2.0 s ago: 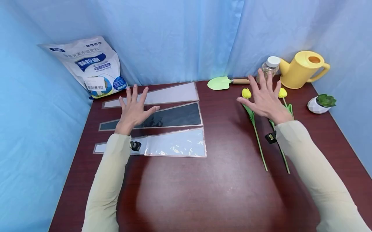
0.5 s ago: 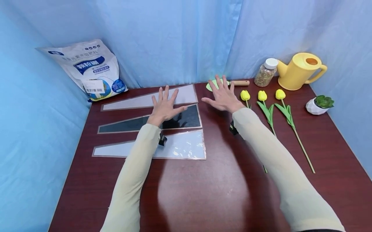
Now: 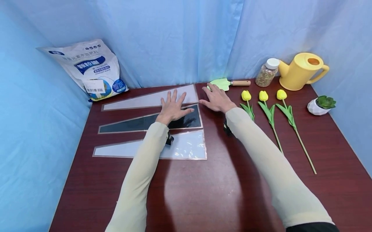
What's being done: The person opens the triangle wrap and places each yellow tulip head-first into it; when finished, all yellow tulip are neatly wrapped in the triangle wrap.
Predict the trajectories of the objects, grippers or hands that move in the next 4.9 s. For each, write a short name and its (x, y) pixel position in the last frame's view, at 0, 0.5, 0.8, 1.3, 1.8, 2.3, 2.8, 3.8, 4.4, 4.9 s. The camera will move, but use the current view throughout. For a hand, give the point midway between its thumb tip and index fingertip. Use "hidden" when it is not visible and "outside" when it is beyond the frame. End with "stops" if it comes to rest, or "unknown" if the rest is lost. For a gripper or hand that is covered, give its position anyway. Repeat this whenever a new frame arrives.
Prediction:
right hand: (204, 94) (202, 96) (202, 97) (202, 97) (200, 96) (198, 94) (198, 90) (196, 83) (194, 85) (192, 86)

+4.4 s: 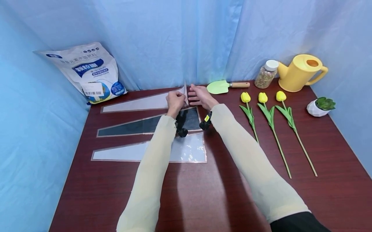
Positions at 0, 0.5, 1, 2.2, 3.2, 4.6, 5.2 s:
right hand: (194, 87) (191, 88) (192, 89) (198, 96) (210, 85) (258, 126) (258, 137)

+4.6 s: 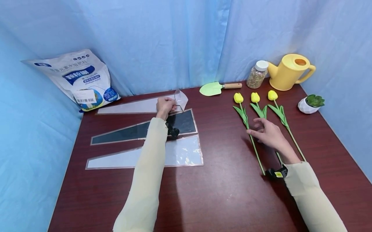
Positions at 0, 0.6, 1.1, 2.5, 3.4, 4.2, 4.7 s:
yellow tulip: (249, 132) (249, 132) (251, 132) (247, 121) (249, 110) (242, 99) (238, 92)
right hand: (252, 125) (252, 136) (253, 135) (244, 125) (242, 114) (235, 101) (231, 95)

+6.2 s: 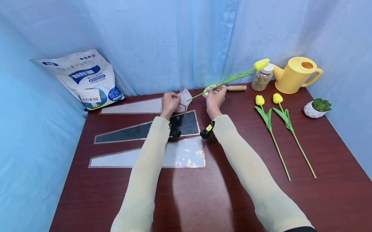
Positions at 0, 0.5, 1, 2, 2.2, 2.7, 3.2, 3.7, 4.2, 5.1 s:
pale pink triangular flower wrap: (149, 106) (151, 106) (152, 106) (152, 107) (153, 107) (153, 108) (155, 108) (157, 107) (158, 106) (163, 106)
yellow tulip: (223, 84) (215, 86) (209, 90) (201, 92) (198, 93) (194, 95) (191, 96) (186, 99) (183, 100) (187, 101)
left hand: (184, 99) (188, 95) (188, 95) (190, 94) (191, 94) (192, 92) (193, 92) (197, 91) (199, 91) (189, 99)
right hand: (216, 87) (213, 86) (216, 85) (215, 84) (212, 85) (214, 86) (214, 86) (209, 87) (205, 90) (211, 92)

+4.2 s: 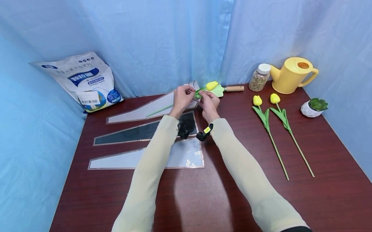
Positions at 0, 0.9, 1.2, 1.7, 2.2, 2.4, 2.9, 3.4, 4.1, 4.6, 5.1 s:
pale pink triangular flower wrap: (156, 108) (161, 107) (162, 107) (161, 108) (161, 109) (161, 109) (161, 108) (162, 108) (159, 108) (150, 107) (145, 108)
yellow tulip: (181, 101) (185, 102) (186, 101) (186, 102) (181, 104) (178, 105) (176, 106) (169, 107) (166, 107) (158, 109) (153, 109)
left hand: (197, 92) (187, 100) (187, 101) (185, 99) (186, 99) (186, 99) (187, 99) (187, 98) (182, 98) (174, 99) (171, 101)
right hand: (203, 91) (209, 93) (210, 93) (216, 89) (215, 88) (213, 88) (211, 91) (208, 90) (204, 94) (197, 99) (196, 100)

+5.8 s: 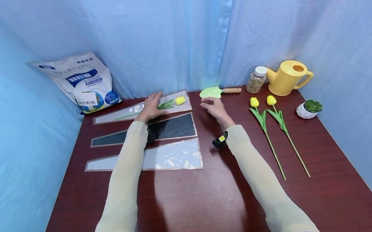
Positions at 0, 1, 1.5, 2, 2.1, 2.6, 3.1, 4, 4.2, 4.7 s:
left hand: (169, 102) (183, 124) (189, 131) (191, 138) (191, 138) unknown
right hand: (204, 102) (206, 120) (199, 122) (197, 125) (197, 125) (196, 126) (193, 121) (192, 116) (191, 114) (189, 112)

